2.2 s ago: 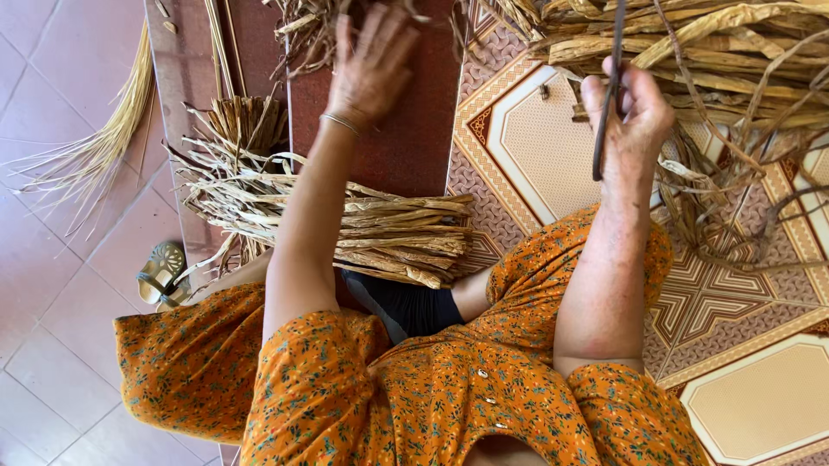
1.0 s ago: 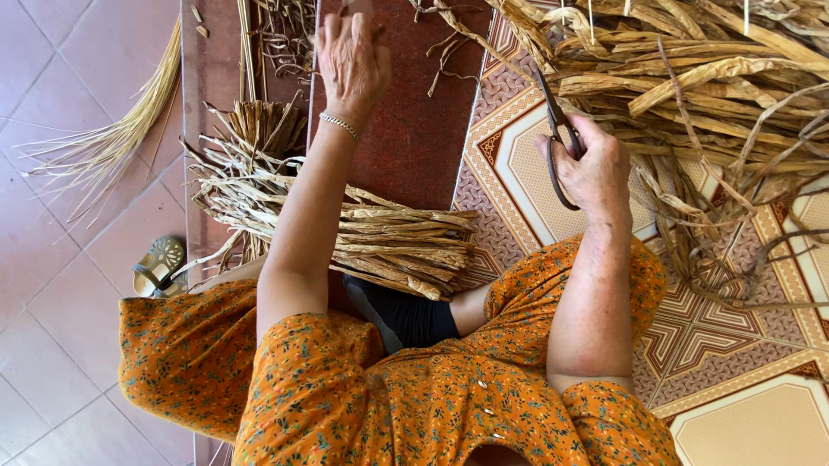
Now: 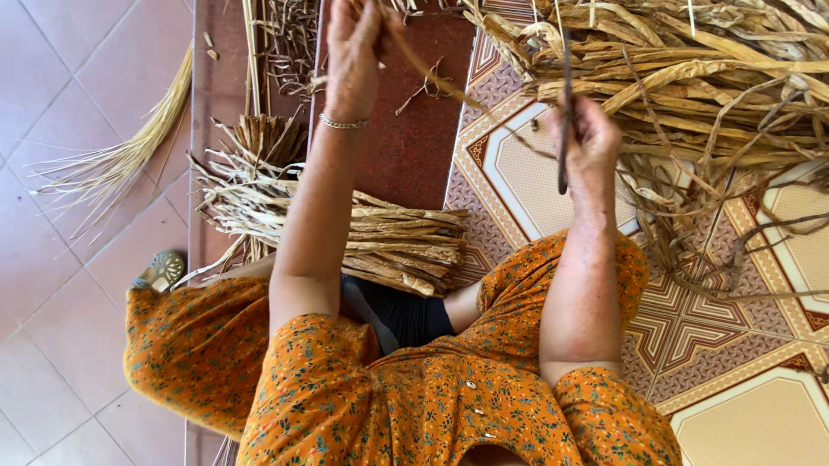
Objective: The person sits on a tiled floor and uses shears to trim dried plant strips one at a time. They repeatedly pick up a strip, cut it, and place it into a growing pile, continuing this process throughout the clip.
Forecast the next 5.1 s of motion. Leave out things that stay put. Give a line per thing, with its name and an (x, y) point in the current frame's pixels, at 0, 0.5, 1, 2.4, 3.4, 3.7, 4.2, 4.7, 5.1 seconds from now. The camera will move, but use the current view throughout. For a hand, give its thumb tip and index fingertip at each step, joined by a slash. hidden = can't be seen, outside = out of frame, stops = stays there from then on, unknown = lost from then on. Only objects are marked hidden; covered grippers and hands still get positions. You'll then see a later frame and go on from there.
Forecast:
dark metal shears: (566, 110) (514, 159) (453, 184) (530, 151) (463, 182) (466, 195) (457, 190) (465, 179) (462, 193)
thin dried plant strip: (434, 78) (417, 94) (382, 127) (434, 173) (404, 151) (393, 154) (400, 166) (401, 166) (363, 139)
right hand: (550, 113)/(554, 102) (530, 162)/(487, 150) (469, 173)/(431, 171) (488, 152)/(511, 124) (442, 191)/(460, 161) (440, 204)/(459, 172) (432, 204)/(454, 167) (460, 182)/(451, 177) (474, 177)/(443, 188)

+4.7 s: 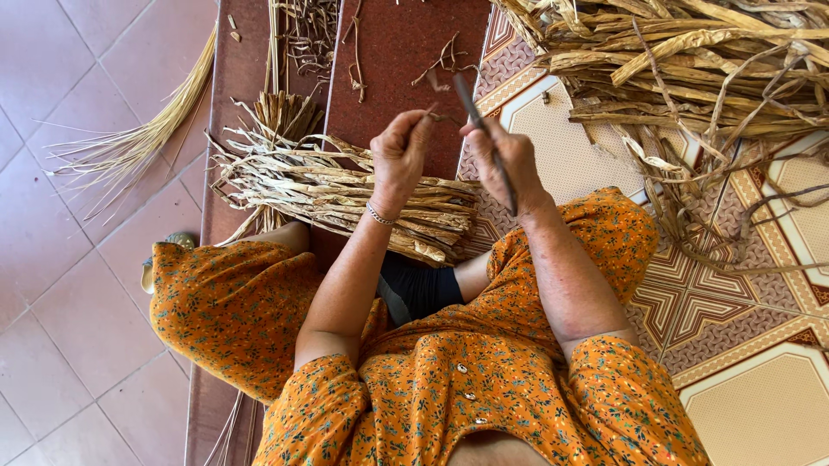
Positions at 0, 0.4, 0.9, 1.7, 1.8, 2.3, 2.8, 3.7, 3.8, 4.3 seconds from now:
dark metal shears: (482, 132) (478, 147) (486, 130) (493, 127) (492, 127) (475, 144) (480, 131) (550, 131) stops
thin dried plant strip: (417, 122) (379, 90) (382, 94) (373, 93) (373, 93) (379, 93) (386, 98) (305, 189) (338, 189) (367, 174)
left hand: (427, 118)/(430, 115) (372, 96)/(387, 93) (374, 99)/(387, 98) (366, 96)/(376, 98) (367, 97)/(377, 98) (374, 97)/(384, 99) (377, 103)/(388, 102) (233, 161)/(251, 150) (247, 170)/(260, 161) (343, 154)/(324, 136)
right hand: (477, 133)/(468, 132) (492, 127)/(459, 145) (500, 106)/(465, 136) (510, 107)/(467, 125) (509, 107)/(467, 127) (487, 125)/(456, 151) (496, 108)/(463, 142) (564, 91)/(543, 119) stops

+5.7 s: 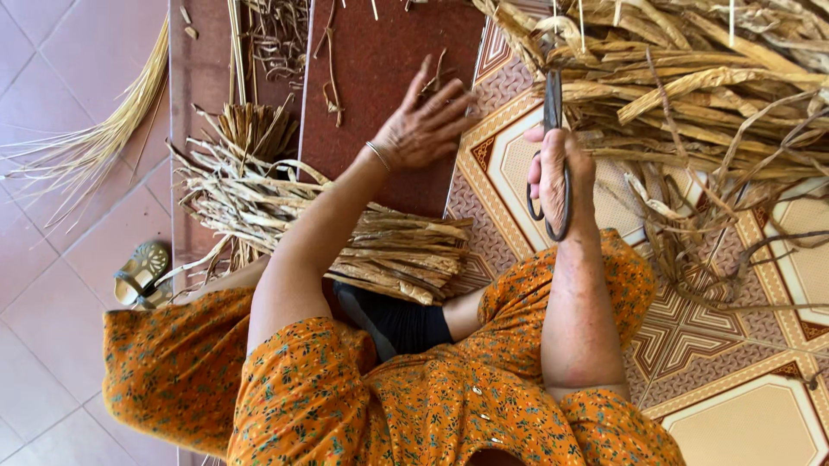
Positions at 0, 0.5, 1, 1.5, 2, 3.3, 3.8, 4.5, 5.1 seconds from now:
dark metal shears: (553, 145) (545, 130) (535, 133) (549, 144) (536, 166) (743, 148) (553, 145) (645, 142) (577, 145)
wide golden dried plant strip: (710, 78) (710, 78) (710, 78) (710, 78) (710, 78) (625, 101) (494, 109) (466, 116) (473, 128)
left hand: (457, 144)/(476, 105) outside outside (394, 66)/(416, 42) (578, 68)/(581, 57) (519, 94)/(517, 89) (391, 127)/(407, 111) (284, 134)/(282, 127) (467, 132)/(477, 91)
right hand: (554, 135)/(531, 140) (541, 113)/(520, 121) (532, 119)/(512, 125) (542, 126)/(530, 132) (528, 171)/(547, 163) (742, 125)/(741, 129) (564, 121)/(548, 124) (625, 110)/(645, 117) (539, 126)/(569, 125)

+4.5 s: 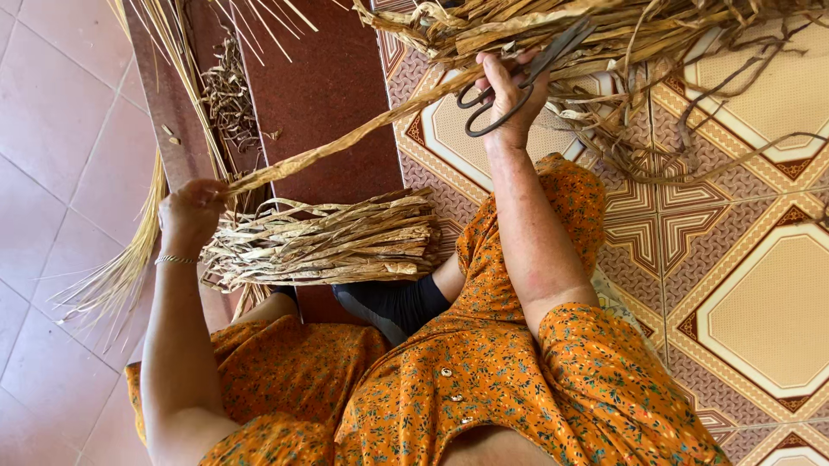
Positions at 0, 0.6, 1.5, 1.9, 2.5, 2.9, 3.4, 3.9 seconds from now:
dark metal shears: (525, 78) (459, 105) (412, 159) stops
wide golden dried plant strip: (382, 119) (386, 128) (311, 178) (315, 181) (311, 182) stops
left hand: (227, 197)/(224, 191) (370, 133)/(360, 94) (361, 122)/(358, 107) (370, 131)/(360, 126) (367, 128)/(368, 120) (369, 133)/(370, 120) (364, 132)/(363, 115) (366, 137)/(364, 125)
right hand: (491, 57)/(516, 56) (418, 102)/(444, 91) (407, 151)/(396, 168) (402, 149)/(396, 167) (400, 152)/(394, 161) (402, 149)/(398, 173) (406, 147)/(391, 168) (411, 145)/(403, 167)

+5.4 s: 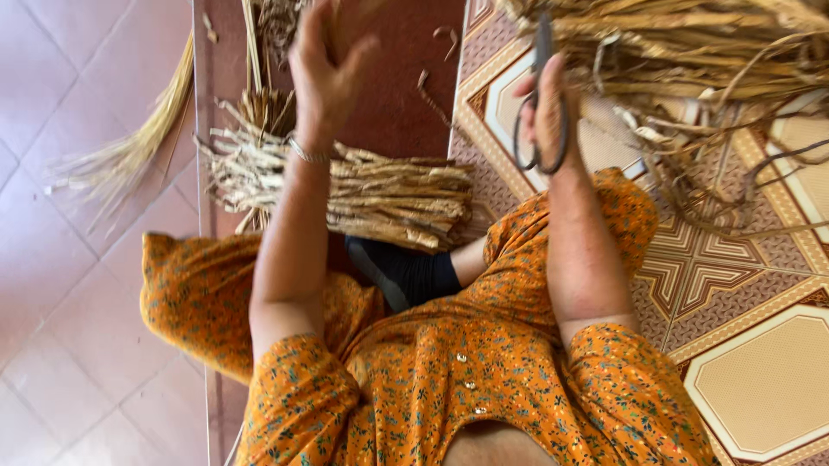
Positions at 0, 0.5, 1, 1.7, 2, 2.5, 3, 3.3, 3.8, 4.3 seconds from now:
dark metal shears: (541, 93) (556, 111) (587, 104) (635, 93) (665, 79) (692, 69) (730, 74) (712, 70) (687, 72) (704, 67)
wide golden dried plant strip: (356, 10) (263, 164) (288, 220) (329, 199) hidden hidden hidden hidden hidden hidden
short dried plant strip: hidden hidden hidden hidden hidden hidden (576, 23) (520, 52) outside hidden
left hand: (358, 38)/(341, 26) outside/(47, 228) (162, 179)/(166, 173) (436, 110)/(464, 71) (424, 66)/(451, 44) (498, 25)/outside (515, 31)/(516, 36) (460, 59)/(463, 60) (310, 23)/(327, 35) (584, 27)/(593, 11)
right hand: (560, 68)/(522, 96) (579, 86)/(541, 107) unknown

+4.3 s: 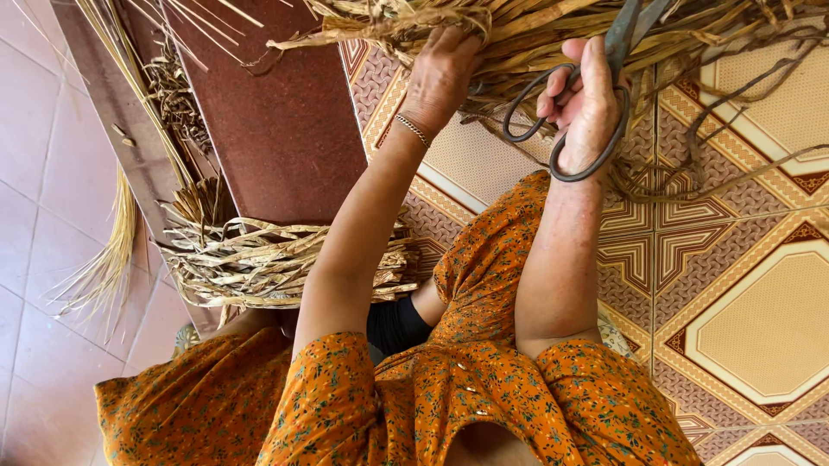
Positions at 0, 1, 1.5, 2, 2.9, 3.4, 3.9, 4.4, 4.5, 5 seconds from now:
dark metal shears: (598, 75) (665, 40) (712, 59) (348, 255) (438, 133) (403, 171) (387, 190) (366, 211) (364, 210) (371, 211)
long tan dried plant strip: hidden (389, 128) (275, 157) (301, 268) (301, 234) (340, 195) (297, 184) (299, 191) (301, 188) (307, 191)
left hand: (476, 54)/(477, 38) (247, 163)/(254, 156) (91, 254)/(102, 251) (277, 318)/(271, 297) (195, 350)/(195, 337) (348, 204)/(327, 168) (296, 183)/(299, 177) (301, 195)/(303, 182) (306, 195)/(310, 182) (309, 197)/(310, 180)
right hand: (604, 44)/(574, 50) (675, 4)/(642, 17) outside/(708, 17) (333, 246)/(331, 254) (393, 136)/(416, 115) (367, 175)/(379, 159) (359, 202)/(360, 182) (352, 215)/(352, 214) (349, 217)/(349, 214) (348, 215)/(356, 209)

